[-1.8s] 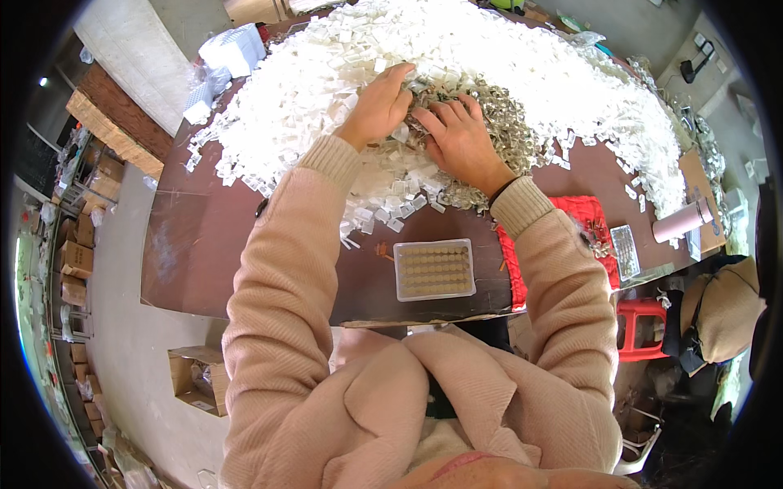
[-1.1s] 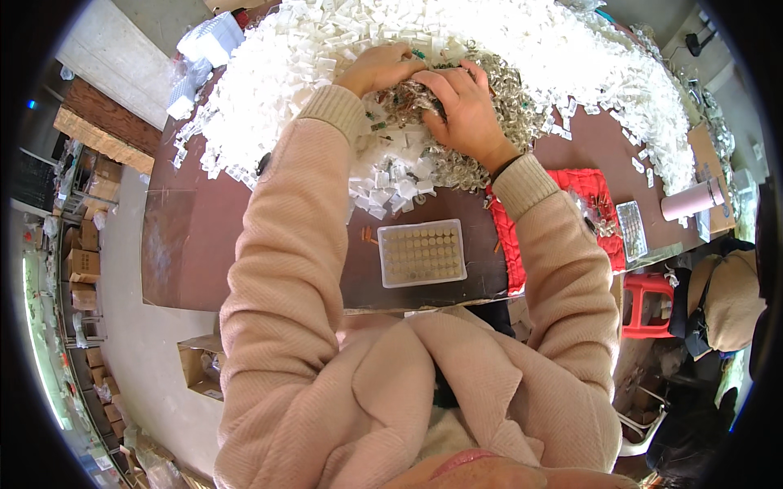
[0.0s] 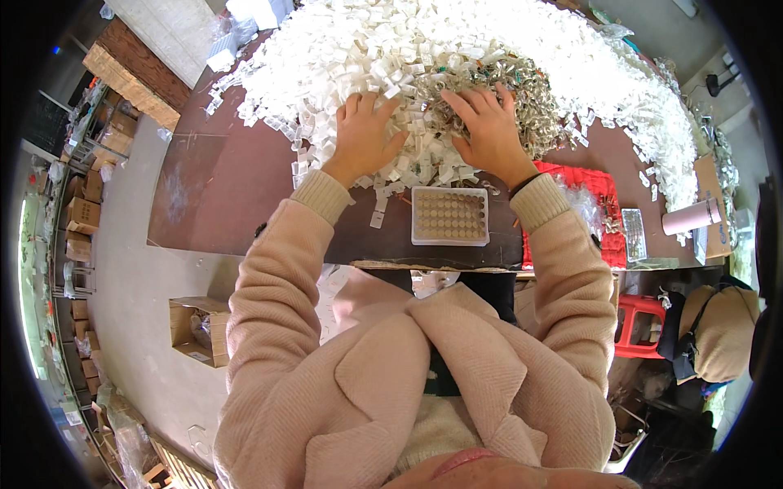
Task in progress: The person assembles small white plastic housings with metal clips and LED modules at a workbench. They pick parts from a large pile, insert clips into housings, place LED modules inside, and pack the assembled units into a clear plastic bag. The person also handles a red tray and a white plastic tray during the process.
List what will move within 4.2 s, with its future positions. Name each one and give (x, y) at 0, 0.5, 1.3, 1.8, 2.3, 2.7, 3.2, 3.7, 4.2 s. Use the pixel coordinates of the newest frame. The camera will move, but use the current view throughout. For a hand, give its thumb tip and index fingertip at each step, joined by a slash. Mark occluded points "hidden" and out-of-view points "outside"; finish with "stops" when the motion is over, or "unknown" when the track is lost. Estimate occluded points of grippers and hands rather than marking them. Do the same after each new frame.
left hand: (403, 133)/(396, 99) (412, 82)/(421, 58) (412, 70)/(414, 63) (378, 51)/(375, 49) (365, 55)/(358, 56) (361, 60)/(350, 57) (385, 76)/(391, 70) (390, 93)/(396, 86) (399, 55)/(396, 57)
right hand: (457, 134)/(445, 93) (437, 73)/(437, 66) (452, 63)/(442, 61) (432, 72)/(421, 70) (424, 73)/(421, 65) (421, 72)/(423, 57) (425, 59)/(428, 43) (471, 68)/(476, 52) (471, 82)/(480, 62)

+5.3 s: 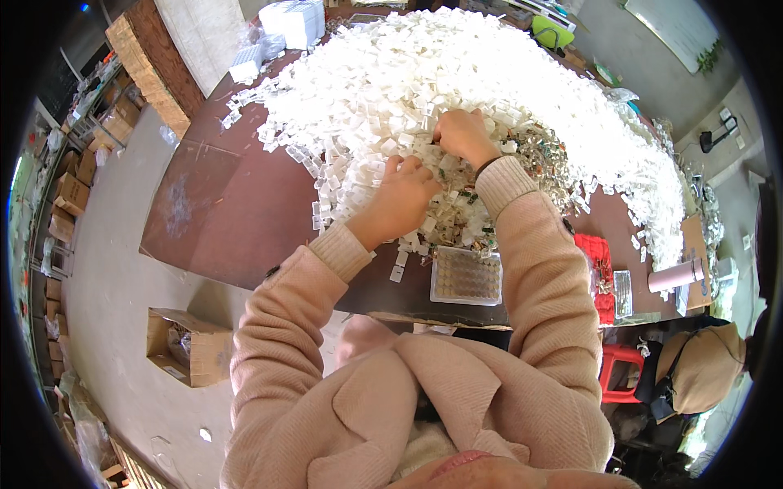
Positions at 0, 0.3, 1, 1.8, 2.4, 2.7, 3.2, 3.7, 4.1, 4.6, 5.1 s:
clear plastic bag: (192, 203) (192, 203) (192, 203) (192, 203) (192, 203) (192, 203) (192, 203) (192, 203) (192, 203) (192, 203) (186, 187)
handful of white plastic housings: hidden hidden (431, 106) (404, 80) (394, 84) (392, 99) (398, 113) (398, 130) (395, 140) hidden hidden
left hand: (418, 198)/(436, 189) (419, 201)/(433, 192) (392, 172)/(399, 166) (397, 85)/(375, 52) (381, 71)/(358, 49) (378, 96)/(359, 70) (397, 117)/(365, 88) (405, 158)/(373, 119) (386, 166)/(348, 129) (181, 232)/(153, 256) (152, 223)/(157, 228)
right hand: (446, 139)/(439, 142) (442, 138)/(437, 143) (528, 148)/(523, 141) (414, 99)/(439, 63) (397, 112)/(424, 69) (391, 116)/(417, 75) (397, 131)/(412, 90) (420, 129)/(420, 91) (434, 107)/(425, 88) (529, 174)/(519, 143) (471, 190)/(461, 166)

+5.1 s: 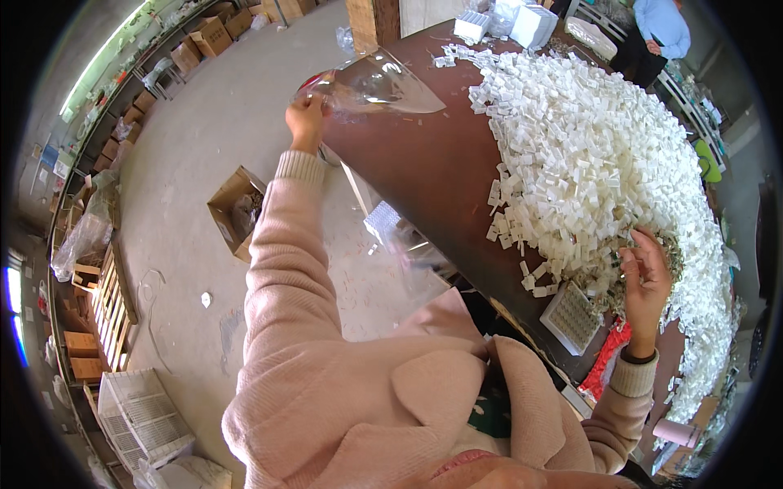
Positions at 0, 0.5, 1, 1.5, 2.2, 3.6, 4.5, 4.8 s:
clear plastic bag: (373, 88) (323, 20) (299, 369) (367, 297) (471, 324) (466, 316) (453, 291) (453, 298)
left hand: (319, 95)/(321, 102) (253, 1)/outside (130, 297)/(158, 293) (316, 217)/(316, 201) (455, 345)/(480, 320) (480, 343)/(485, 336) (405, 272)/(402, 263) (419, 289)/(421, 276)
right hand: (629, 255)/(633, 234) (608, 285)/(615, 261) (362, 291)/(336, 214) (414, 301)/(414, 303) (514, 336)/(507, 334) (502, 340)/(512, 330) (511, 346)/(513, 346) (495, 347)/(504, 334)

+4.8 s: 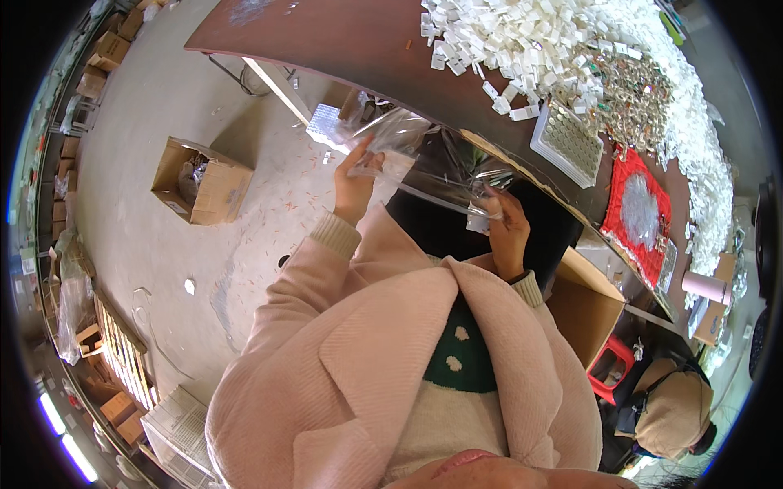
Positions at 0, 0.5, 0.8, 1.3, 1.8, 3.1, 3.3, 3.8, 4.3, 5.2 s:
clear plastic bag: (422, 165) (431, 203) (430, 212) (422, 189) (432, 203) (336, 169) (324, 95) (368, 10) outside outside
left hand: (378, 164)/(376, 148) (353, 173)/(351, 200) (336, 170)/(332, 206) (404, 230)/(411, 215) (396, 237)/(400, 233) (282, 191)/(266, 164) (311, 115)/(256, 95) (408, 45)/(399, 11) (420, 40)/(416, 27) (329, 169)/(331, 158)
right hand: (489, 203)/(494, 186) (494, 203)/(487, 204) (517, 194)/(507, 209) (505, 188)/(495, 191) (485, 250)/(520, 212) (360, 192)/(374, 127) (362, 88)/(362, 12) outside outside (405, 111)/(404, 79)

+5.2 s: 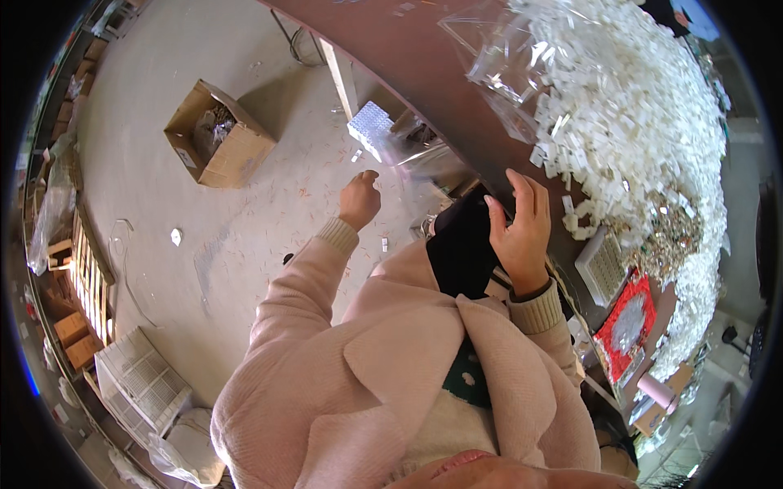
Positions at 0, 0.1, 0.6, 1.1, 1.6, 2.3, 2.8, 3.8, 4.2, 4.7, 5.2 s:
stack of white plastic trays: (378, 139) (378, 139) (378, 139) (378, 139) (376, 136) (367, 137) (374, 141) (340, 205) (250, 140) outside outside
left hand: (370, 188)/(375, 177) (366, 177)/(370, 168) (375, 157)/(377, 146) (403, 146)/(406, 134) (405, 149)/(404, 139) (383, 158)/(386, 141) (381, 159)/(374, 144) (338, 230)/(321, 200) (232, 186)/(224, 110) outside outside
right hand: (491, 196)/(507, 168) (487, 191)/(503, 163) (488, 205)/(515, 173) (492, 218)/(532, 188) (503, 210)/(542, 180) (509, 208)/(545, 179) (508, 207)/(542, 180) (483, 202)/(498, 166) (472, 190)/(487, 157) (468, 186)/(482, 156) (468, 184)/(482, 157)

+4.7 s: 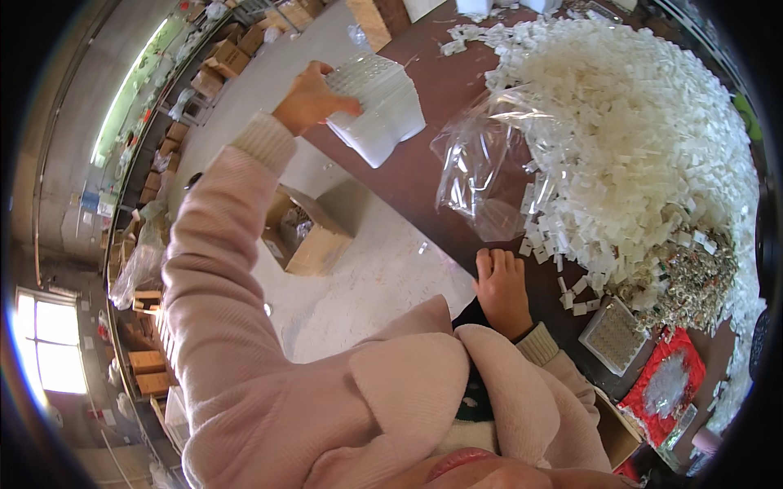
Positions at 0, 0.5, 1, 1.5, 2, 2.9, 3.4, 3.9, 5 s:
stack of white plastic trays: (377, 108) (402, 102) (395, 99) (392, 106) stops
small white plastic housing: hidden hidden hidden hidden hidden (595, 374) (574, 321) (563, 309) (598, 344)
small metal clip: hidden hidden hidden hidden hidden hidden hidden (626, 241) (602, 355)
left hand: (356, 112)/(329, 76) (396, 113)/(358, 71) (380, 110)/(363, 66) (407, 138)/(384, 117) (556, 281)/(569, 279) (583, 387)/(600, 372) (568, 336)/(575, 327) (556, 325)/(562, 313) (582, 350)/(597, 339)
right hand: (480, 278)/(483, 253) (480, 276)/(484, 253) (479, 272)/(484, 248) (505, 316)/(509, 304) (604, 392)/(599, 388) (592, 382)/(595, 374) (613, 321)/(620, 313) (627, 249)/(632, 244) (592, 362)/(608, 359)

